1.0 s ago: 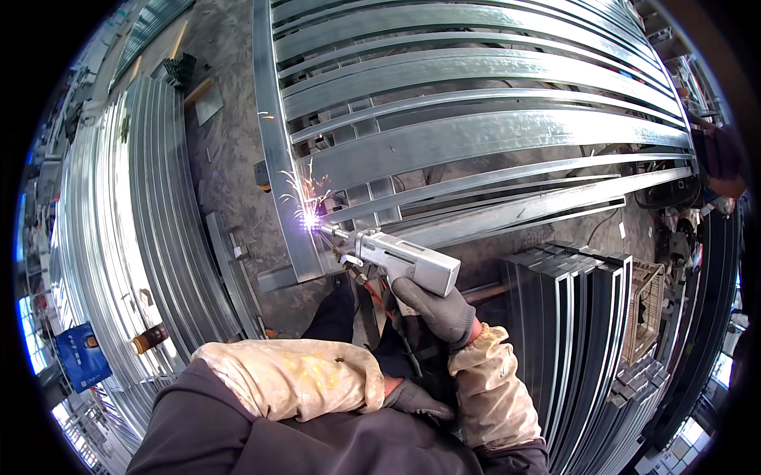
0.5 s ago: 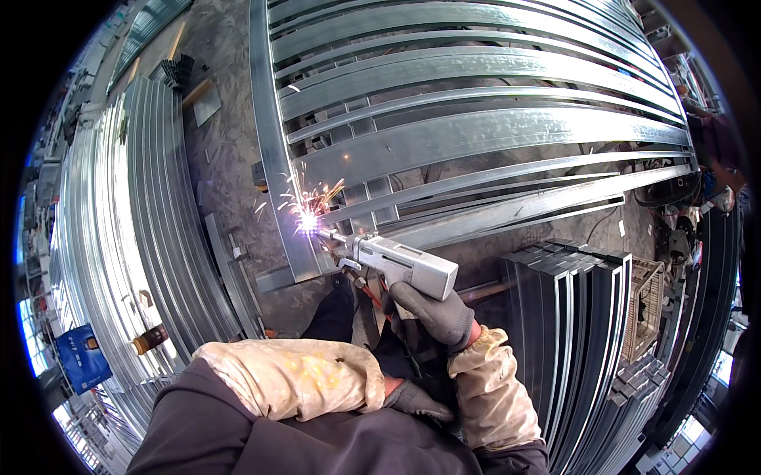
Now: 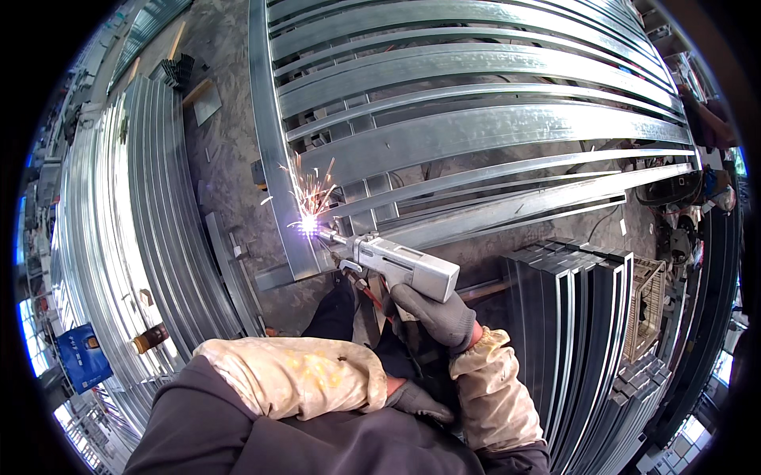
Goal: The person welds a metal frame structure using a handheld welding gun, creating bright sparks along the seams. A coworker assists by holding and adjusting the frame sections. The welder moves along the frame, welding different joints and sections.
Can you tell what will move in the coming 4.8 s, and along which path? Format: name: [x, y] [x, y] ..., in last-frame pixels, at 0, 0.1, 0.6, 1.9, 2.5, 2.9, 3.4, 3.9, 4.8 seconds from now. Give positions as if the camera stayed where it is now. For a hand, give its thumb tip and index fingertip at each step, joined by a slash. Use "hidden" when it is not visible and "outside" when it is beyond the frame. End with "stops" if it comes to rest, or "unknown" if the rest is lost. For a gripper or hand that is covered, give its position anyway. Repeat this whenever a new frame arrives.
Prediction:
silver handheld welding gun: [407, 266] [407, 266] [411, 290] [167, 169] [37, 254] [60, 165] [155, 80] [108, 107] [109, 189]
right hand: [396, 288]/[390, 299] [396, 289]/[391, 300] [395, 322]/[389, 287] [132, 262]/[180, 192] [40, 298]/[54, 252] [48, 220]/[68, 170] [122, 107]/[138, 93] [83, 145]/[90, 116] [215, 165]/[236, 158]

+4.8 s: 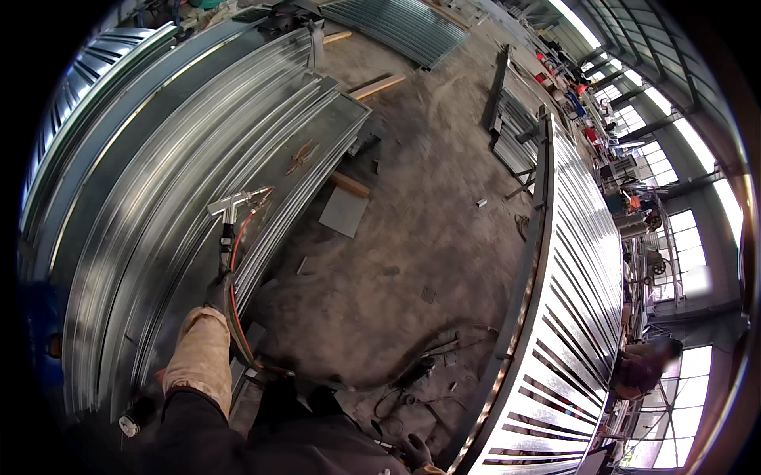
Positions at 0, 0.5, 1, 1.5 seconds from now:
left hand: [228, 272]/[232, 278] [225, 274]/[223, 274] [232, 274]/[223, 266] [297, 315]/[297, 303]
right hand: [400, 442]/[405, 438] [394, 448]/[401, 443] [385, 449]/[394, 444] [382, 463]/[388, 458]

